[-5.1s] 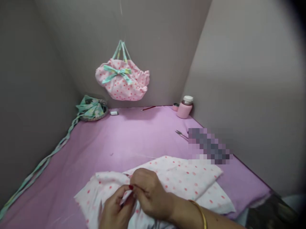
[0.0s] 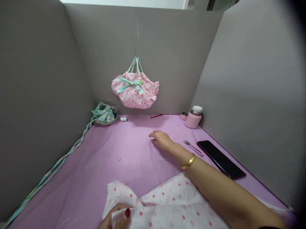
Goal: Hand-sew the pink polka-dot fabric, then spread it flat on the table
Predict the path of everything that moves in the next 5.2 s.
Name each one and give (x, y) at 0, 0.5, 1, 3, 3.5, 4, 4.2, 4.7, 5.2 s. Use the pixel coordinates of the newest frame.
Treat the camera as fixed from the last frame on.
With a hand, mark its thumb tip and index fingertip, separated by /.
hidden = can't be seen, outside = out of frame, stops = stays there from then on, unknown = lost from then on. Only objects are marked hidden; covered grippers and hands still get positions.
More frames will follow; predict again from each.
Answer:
pink polka-dot fabric: hidden hidden hidden (185, 195) (162, 206) (166, 203) (170, 203) (173, 194) (177, 197)
sewing needle with white thread: (151, 139) (147, 142) (151, 159) hidden hidden hidden hidden hidden hidden
right hand: (153, 140)/(152, 139) (151, 142)/(150, 144) (151, 178)/(152, 179) unknown

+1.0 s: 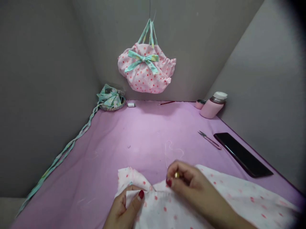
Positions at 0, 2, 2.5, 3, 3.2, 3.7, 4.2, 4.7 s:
pink polka-dot fabric: hidden (215, 199) (183, 205) (190, 204) (198, 208) (203, 199) (213, 207) (220, 219)

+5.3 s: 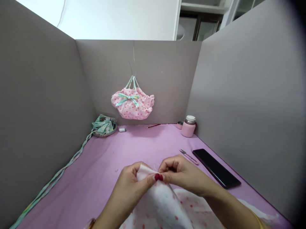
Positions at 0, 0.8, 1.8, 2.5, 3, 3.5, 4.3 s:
pink polka-dot fabric: (163, 205) (156, 217) (154, 125) (139, 159) (132, 177) (133, 169) (129, 176)
left hand: (158, 172)/(153, 177) (156, 171)/(150, 175) outside/(6, 41) unknown
right hand: (157, 178)/(161, 182) (157, 169)/(162, 173) (260, 3)/(246, 25) unknown

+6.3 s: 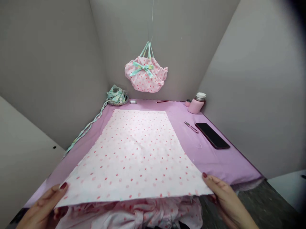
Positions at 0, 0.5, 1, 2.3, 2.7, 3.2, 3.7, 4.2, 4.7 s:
pink polka-dot fabric: (138, 156) (138, 159) (137, 153) (138, 134) (138, 127) (139, 122) (139, 126) (139, 123) (141, 123)
right hand: (201, 175)/(205, 186) (194, 182)/(200, 195) (183, 161)/(179, 160) (153, 134)/(154, 125) (149, 129)/(148, 120) (147, 126)/(144, 118) (158, 110)/(158, 109) (165, 114)/(164, 116) (150, 116)/(149, 109)

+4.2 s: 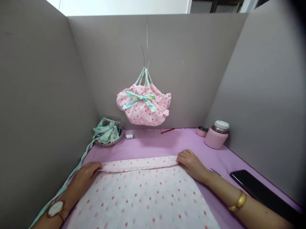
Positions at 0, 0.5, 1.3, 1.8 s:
pink polka-dot fabric: (141, 196) (145, 200) (148, 196) (153, 180)
left hand: (99, 169)/(103, 169) (129, 171)/(131, 156) (108, 161)/(113, 160) (140, 187)/(141, 170)
right hand: (180, 160)/(178, 165) (159, 171)/(155, 155) (180, 153)/(177, 156) (173, 193)/(163, 169)

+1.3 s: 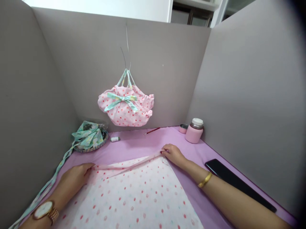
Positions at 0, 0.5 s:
pink polka-dot fabric: (131, 196) (135, 181)
left hand: (89, 167)/(96, 165) (124, 189)/(126, 171)
right hand: (163, 150)/(161, 154) (155, 188)/(146, 167)

